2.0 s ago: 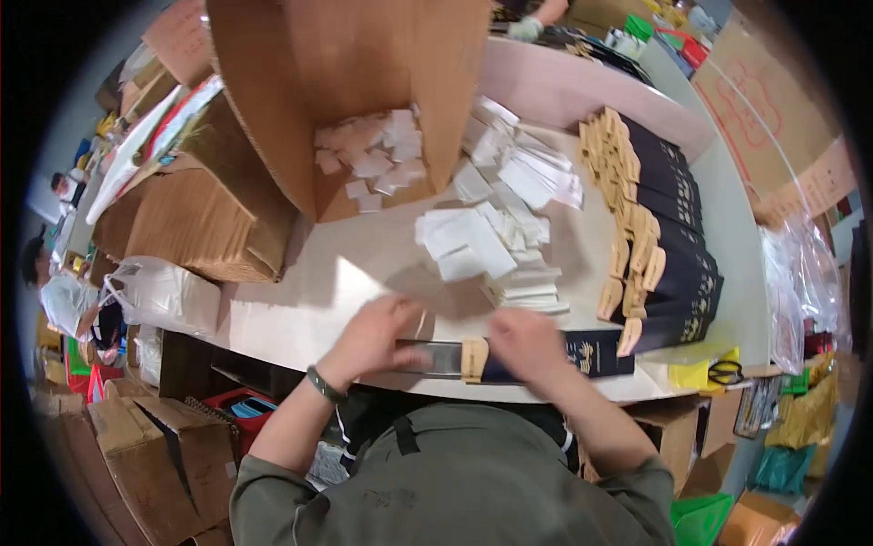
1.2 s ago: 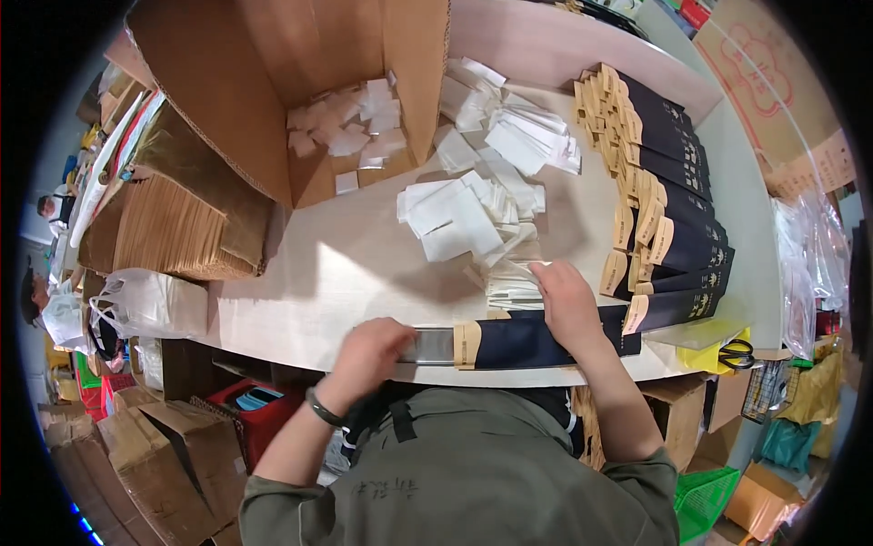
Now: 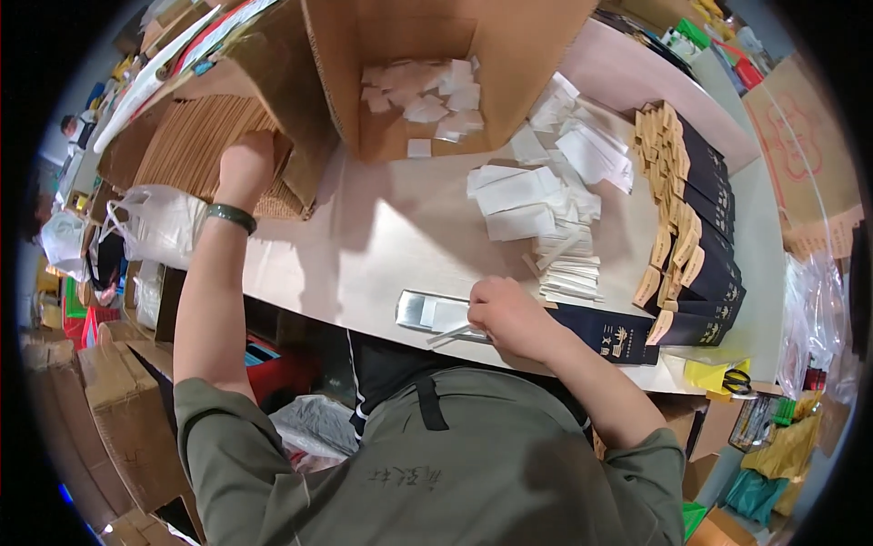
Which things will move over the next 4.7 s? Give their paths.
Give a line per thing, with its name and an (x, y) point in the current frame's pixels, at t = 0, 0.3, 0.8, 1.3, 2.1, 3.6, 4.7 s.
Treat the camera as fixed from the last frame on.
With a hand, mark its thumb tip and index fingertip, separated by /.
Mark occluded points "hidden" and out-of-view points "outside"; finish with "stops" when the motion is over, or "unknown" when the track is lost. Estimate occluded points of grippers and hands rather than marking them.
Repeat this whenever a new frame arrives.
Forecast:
metal scoop: (439, 314) (439, 314) (439, 314) (439, 314) (491, 275) (461, 318) (461, 318)
navy paper sleeve: (573, 332) (575, 337) (573, 338) (590, 343) (699, 296) hidden hidden
pair of wooden chopsticks: hidden (218, 151) (465, 324) (476, 299) hidden hidden hidden
small clear packet: (419, 147) (419, 147) (419, 147) (419, 147) (419, 147) (419, 147) (441, 296)
paper-wrapped toothpick: (450, 336) (447, 313) hidden hidden hidden hidden hidden
left hand: (267, 143)/(264, 146) (237, 206)/(244, 207) (439, 324)/(441, 317) (467, 298)/(452, 272) (468, 314)/(449, 298) (429, 253)/(429, 220) (437, 286)/(428, 281)
right hand: (476, 326)/(482, 322) (473, 328)/(482, 317) (490, 354)/(498, 325) (500, 348)/(510, 319) (608, 275)/(623, 281) (578, 268)/(578, 264) (526, 210)/(523, 204)

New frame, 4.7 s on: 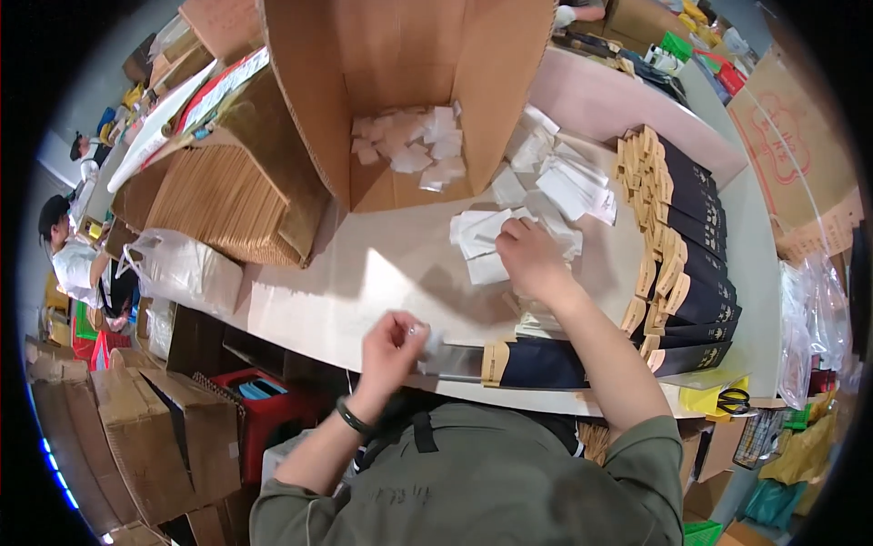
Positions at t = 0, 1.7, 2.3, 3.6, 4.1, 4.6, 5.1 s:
metal scoop: (450, 360) (450, 360) (450, 360) (465, 350) (438, 361) (423, 356) (423, 356)
navy paper sleeve: hidden hidden hidden (597, 354) (566, 355) (546, 369) (546, 369)
pair of wooden chopsticks: hidden (409, 355) (455, 349) hidden hidden hidden hidden
white folded napkin: (502, 227) (431, 360) hidden hidden hidden hidden hidden
left hand: (425, 329)/(417, 324) (352, 351)/(353, 348) (445, 342)/(436, 323) (450, 365)/(434, 343) (433, 388)/(439, 334) (431, 199)/(425, 166) (435, 228)/(444, 208)
right hand: (508, 253)/(505, 248) (488, 387)/(496, 368) (477, 386)/(481, 359) (504, 356)/(518, 352) (471, 355)/(483, 356) (554, 282)/(554, 272) (552, 298)/(555, 291)

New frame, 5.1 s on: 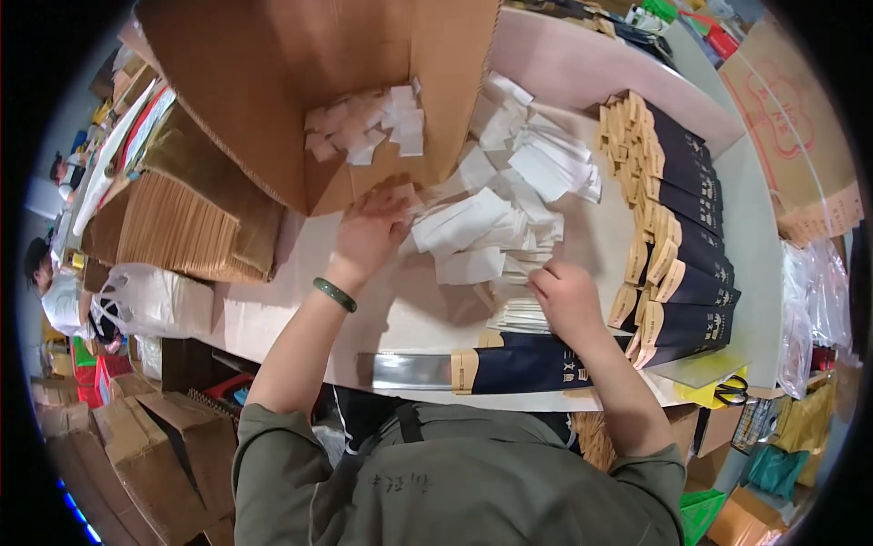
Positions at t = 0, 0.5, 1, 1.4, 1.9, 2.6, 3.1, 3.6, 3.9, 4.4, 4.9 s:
metal scoop: (406, 371) (406, 371) (406, 371) (406, 371) (406, 371) (406, 371) (406, 371) (406, 371) (406, 371) (444, 346) (472, 344)
navy paper sleeve: (532, 367) (532, 367) (532, 367) (532, 367) (532, 367) (552, 355) (548, 353) (550, 360) (558, 352) (605, 325) hidden
pair of wooden chopsticks: hidden hidden hidden hidden hidden hidden (387, 349) (427, 353) hidden hidden hidden
small clear packet: hidden (398, 267) (403, 304) (403, 326) (404, 353) hidden hidden hidden hidden hidden hidden
white folded napkin: (469, 268) (469, 268) (462, 268) (463, 264) (414, 305) (409, 352) (393, 351) hidden hidden hidden hidden
left hand: (401, 221)/(408, 198) (373, 275)/(374, 261) (373, 291)/(379, 279) (399, 344)/(401, 332) (222, 236)/(215, 227) (241, 235)/(239, 226) (324, 357)/(327, 353) (408, 350)/(403, 339) (445, 339)/(439, 328) (417, 358)/(407, 338) (450, 391)/(438, 371)
right hand: (533, 288)/(536, 281) (548, 293)/(551, 287) (485, 263)/(484, 257) (485, 259)/(485, 255) (420, 308)/(427, 304) (434, 368)/(439, 352) (465, 383)/(465, 355) (462, 391)/(460, 359) (467, 377)/(465, 349) (538, 333)/(544, 330) (475, 365)/(490, 352)

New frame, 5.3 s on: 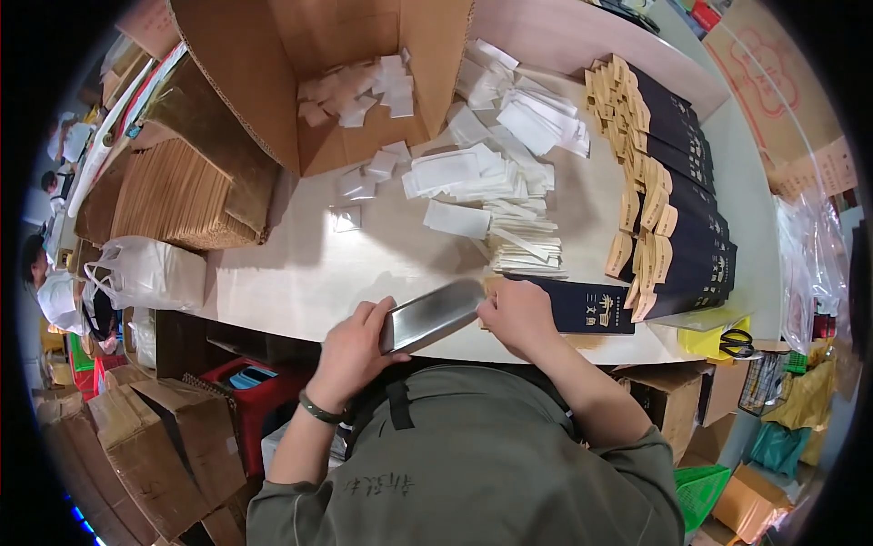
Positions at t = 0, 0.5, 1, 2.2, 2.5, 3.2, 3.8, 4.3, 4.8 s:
metal scoop: (431, 315) (396, 316) stops
navy paper sleeve: (566, 306) (534, 306) (534, 306) (548, 296) (567, 302) (539, 299) (469, 285) (474, 281) (477, 283)
pair of wooden chopsticks: hidden hidden hidden hidden (187, 209) (404, 309) (434, 293) (435, 289) (438, 287)
white folded napkin: (457, 220) (457, 220) (448, 218) (409, 304) (421, 305) hidden hidden hidden hidden
left hand: (400, 359)/(391, 305) (354, 225)/(342, 200) (355, 233)/(342, 218) (236, 187)/(236, 186) (215, 264)/(218, 257) (363, 316)/(359, 315) (418, 280)/(399, 274) (417, 279)/(400, 277) (422, 278)/(411, 276)
right hand: (483, 302)/(495, 308) (529, 247)/(538, 247) (464, 232)/(467, 227) (441, 312)/(439, 295) (472, 319)/(475, 305) (457, 337)/(459, 313) (458, 319)/(460, 286) (460, 318)/(467, 287) (459, 316)/(469, 290)

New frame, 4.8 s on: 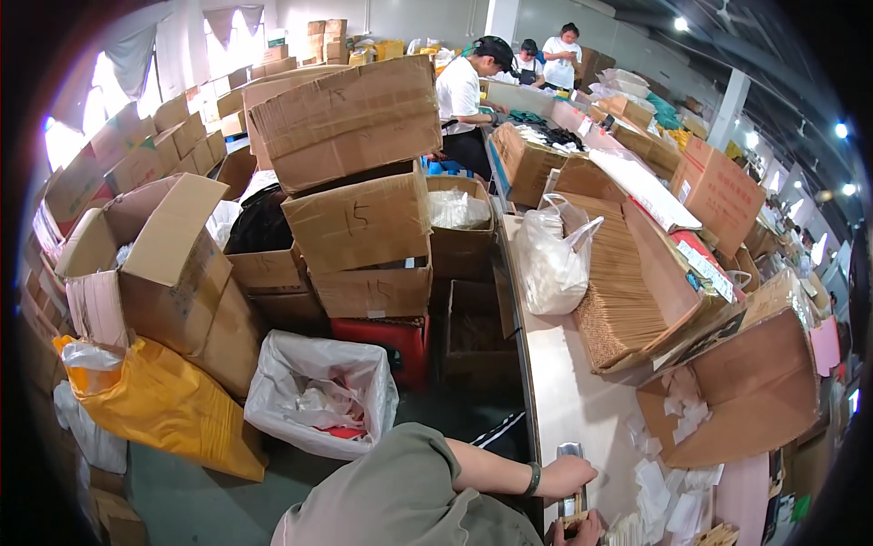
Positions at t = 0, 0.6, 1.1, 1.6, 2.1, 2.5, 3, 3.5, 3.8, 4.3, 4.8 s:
metal scoop: (572, 489) (572, 480) (611, 502) (592, 499) (592, 478) stops
navy paper sleeve: (577, 526) outside hidden hidden hidden hidden hidden hidden hidden hidden hidden
pair of wooden chopsticks: hidden hidden hidden hidden hidden hidden hidden hidden hidden (624, 300) (569, 470)
small clear packet: hidden hidden (630, 419) (630, 419) (630, 419) (628, 416) (608, 436) (554, 484) (554, 484) hidden hidden
white folded napkin: hidden hidden hidden hidden hidden hidden hidden hidden (643, 480) (570, 477) (567, 479)
left hand: (577, 490)/(577, 483) (554, 503)/(579, 485) (545, 507)/(561, 495) (541, 484)/(573, 465) (597, 458)/(619, 451) (614, 413)/(624, 410) (604, 431)/(606, 428) (612, 383)/(619, 375) (610, 318)/(605, 316) (606, 305)/(606, 301) (556, 426)/(553, 424)
right hand: (560, 523)/(577, 523) (544, 518)/(564, 506) outside (572, 526)/(573, 533) (602, 540)/(607, 537) (614, 541)/(616, 541) (617, 531)/(623, 522) (625, 502)/(627, 500) (645, 496)/(646, 495) (561, 498)/(572, 498) (554, 514)/(575, 511)

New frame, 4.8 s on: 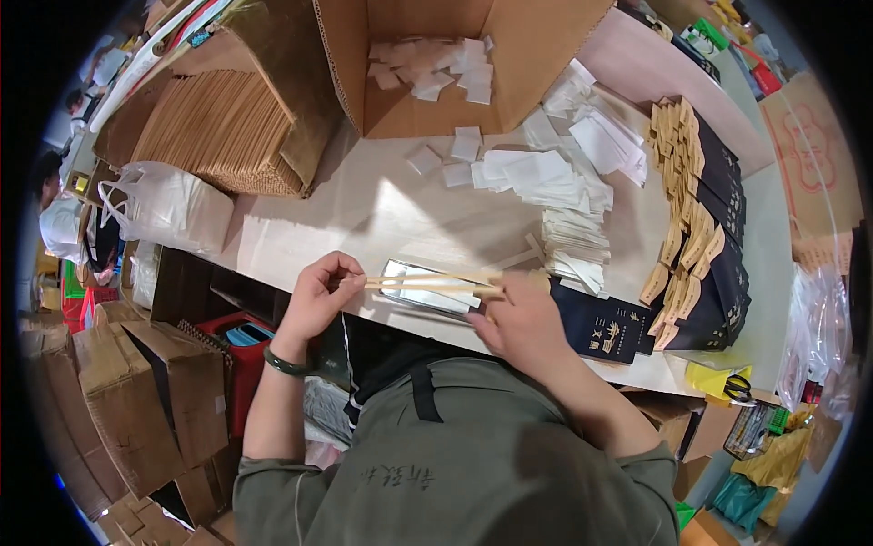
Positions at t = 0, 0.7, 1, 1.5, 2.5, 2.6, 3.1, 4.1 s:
metal scoop: (431, 291) (431, 291) (496, 293) (558, 320) (422, 302) stops
navy paper sleeve: (576, 321) (572, 342) (639, 295) hidden hidden hidden hidden hidden
navy paper sleeve: hidden hidden hidden (609, 327) (566, 325) (566, 325) (566, 325) (566, 316)
paper-wrapped toothpick: (516, 259) (516, 259) (516, 259) (516, 259) (484, 280) hidden hidden hidden
left hand: (357, 276)/(355, 276) (481, 320)/(479, 286) (447, 310)/(440, 278) (508, 367)/(514, 328) (423, 179)/(423, 156) (423, 177)/(420, 157) (424, 184)/(414, 168) (276, 143)/(274, 142)
right hand: (477, 326)/(488, 301) (483, 333)/(493, 307) (570, 289)/(569, 288) (523, 329)/(529, 305) (491, 273)/(487, 264) (500, 251)/(494, 242) (541, 176)/(540, 170) (445, 305)/(452, 299)

